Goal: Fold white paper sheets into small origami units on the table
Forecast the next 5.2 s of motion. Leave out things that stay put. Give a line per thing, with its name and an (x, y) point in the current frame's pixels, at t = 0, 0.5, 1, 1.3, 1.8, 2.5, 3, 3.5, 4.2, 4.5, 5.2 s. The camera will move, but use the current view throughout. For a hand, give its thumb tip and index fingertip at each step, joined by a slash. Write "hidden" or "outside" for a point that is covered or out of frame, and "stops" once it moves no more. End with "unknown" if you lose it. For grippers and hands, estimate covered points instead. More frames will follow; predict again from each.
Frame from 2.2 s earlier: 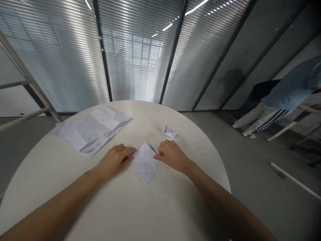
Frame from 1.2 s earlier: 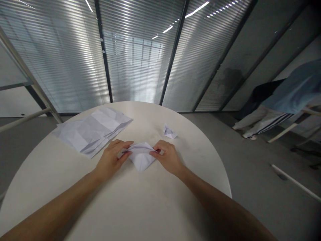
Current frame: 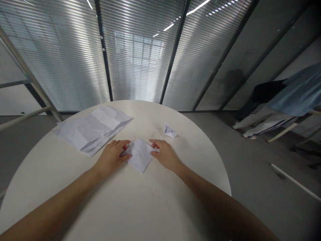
folded white origami paper: (140, 155) (140, 162) (140, 162) (141, 161) (142, 153) (141, 156) (141, 158) (139, 157) (141, 154) (140, 154) (142, 157)
left hand: (130, 154)/(130, 143) (125, 154)/(128, 157) (131, 164)/(126, 163) (133, 162)/(133, 156) (135, 154)/(133, 149) (136, 153)/(131, 153) (143, 170)/(138, 162) (143, 170)/(137, 153) (134, 162)/(140, 144) (130, 160)/(137, 146) (138, 160)/(142, 147)
right hand: (152, 152)/(149, 141) (155, 152)/(150, 154) (148, 161)/(148, 157) (149, 164)/(144, 150) (150, 150)/(149, 150) (145, 153)/(148, 152) (142, 157)/(143, 154) (136, 166)/(141, 149) (136, 162)/(140, 147) (136, 161)/(139, 147) (146, 154)/(141, 149)

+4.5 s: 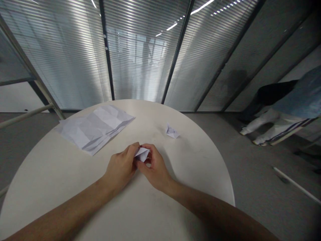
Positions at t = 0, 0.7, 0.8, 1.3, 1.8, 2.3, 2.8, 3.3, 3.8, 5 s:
folded white origami paper: (142, 155) (144, 158) (146, 159) (140, 158) (140, 162) (140, 163) (140, 162) (143, 166) (142, 149) (141, 162)
left hand: (132, 161)/(139, 147) (140, 161)/(144, 147) (140, 164)/(145, 150) (134, 155)/(136, 149) (132, 164)/(135, 162) (133, 162)/(128, 165) (134, 157)/(136, 149) (138, 161)/(141, 153) (131, 152)/(137, 150) (135, 160)/(136, 161)
right hand: (138, 162)/(141, 148) (148, 155)/(143, 149) (150, 156)/(144, 150) (148, 156)/(142, 148) (146, 167)/(142, 161) (145, 164)/(152, 163) (145, 158)/(148, 152) (146, 161)/(145, 154) (148, 153)/(146, 157) (149, 159)/(145, 160)

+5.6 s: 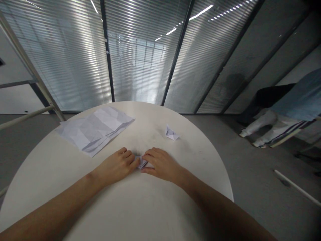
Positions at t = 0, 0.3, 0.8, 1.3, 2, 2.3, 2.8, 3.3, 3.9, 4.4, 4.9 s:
folded white origami paper: (143, 163) (139, 165) (137, 160) (138, 158) (142, 155) (141, 152) (137, 160) stops
left hand: (135, 164)/(137, 163) (132, 162)/(131, 164) (134, 160)/(134, 163) (136, 154)/(135, 152) (141, 165)/(138, 157) (140, 162)/(135, 154) (133, 158)/(137, 154) (133, 163)/(137, 162) (132, 157)/(129, 160) (138, 154)/(129, 160) (135, 154)/(135, 153)
right hand: (142, 171)/(143, 161) (141, 171)/(141, 163) (144, 161)/(139, 158) (140, 160)/(140, 152) (141, 159)/(142, 150) (140, 159)/(141, 146) (142, 159)/(138, 152) (143, 164)/(139, 164) (142, 157)/(146, 160) (141, 156)/(145, 160) (140, 160)/(144, 155)

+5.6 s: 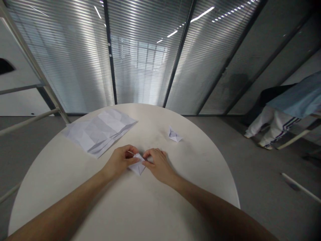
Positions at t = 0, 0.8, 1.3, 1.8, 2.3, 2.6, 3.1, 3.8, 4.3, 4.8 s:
folded white origami paper: (138, 164) (143, 156) (145, 162) (146, 163) (145, 166) (145, 167) (145, 165) (144, 163) (145, 163) (144, 151)
left hand: (140, 159)/(137, 155) (138, 158)/(138, 158) (143, 167)/(141, 168) (143, 167)/(143, 159) (143, 161)/(140, 164) (138, 167)/(139, 169) (140, 164)/(136, 166) (141, 162)/(142, 163) (140, 158)/(139, 160) (131, 147)/(129, 147)
right hand: (144, 162)/(145, 158) (147, 157)/(148, 158) (150, 162)/(150, 165) (149, 164)/(148, 159) (149, 164)/(151, 165) (153, 169)/(150, 169) (149, 169)/(149, 164) (148, 163)/(146, 162) (150, 159)/(150, 160) (159, 148)/(158, 144)

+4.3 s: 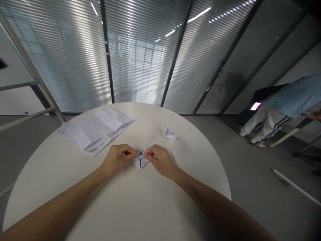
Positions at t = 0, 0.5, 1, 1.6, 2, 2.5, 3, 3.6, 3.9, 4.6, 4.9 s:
folded white origami paper: (141, 159) (140, 148) (139, 146) (138, 149) (135, 152) (137, 154) (140, 153) (162, 137) stops
left hand: (136, 155)/(136, 157) (127, 145)/(125, 145) (125, 141)/(120, 140) (128, 149)/(127, 136) (136, 161)/(136, 149) (138, 154)/(135, 153) (136, 151)/(134, 151) (130, 146)/(130, 145) (126, 144)/(126, 142) (100, 142)/(93, 132) (96, 143)/(92, 136)
right hand: (146, 155)/(146, 157) (155, 145)/(154, 141) (157, 144)/(157, 142) (157, 149)/(153, 153) (156, 148)/(151, 148) (142, 159)/(143, 154) (145, 157)/(146, 156) (166, 140)/(166, 136) stops

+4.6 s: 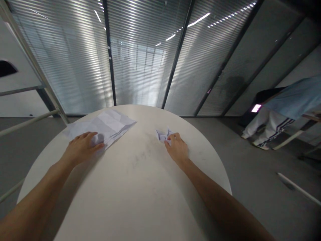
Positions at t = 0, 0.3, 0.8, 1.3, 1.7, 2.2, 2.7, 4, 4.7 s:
creased white paper sheet: (99, 129) (99, 129) (98, 133) (131, 164) (130, 180) (133, 182) (137, 184) (141, 178) (141, 157)
left hand: (104, 143)/(97, 133) (100, 144)/(96, 137) (79, 128)/(79, 123) (167, 217)/(164, 184) (128, 183)/(137, 162) (118, 195)/(130, 166) (117, 201)/(132, 172) (112, 178)/(124, 168) (117, 160)/(117, 144)
right hand: (167, 141)/(169, 140) (167, 141)/(169, 140) (167, 142)/(168, 139) (161, 144)/(162, 139) (139, 182)/(139, 154) (159, 204)/(145, 168) (169, 213)/(153, 175) (167, 173)/(161, 174) (169, 160)/(173, 142)

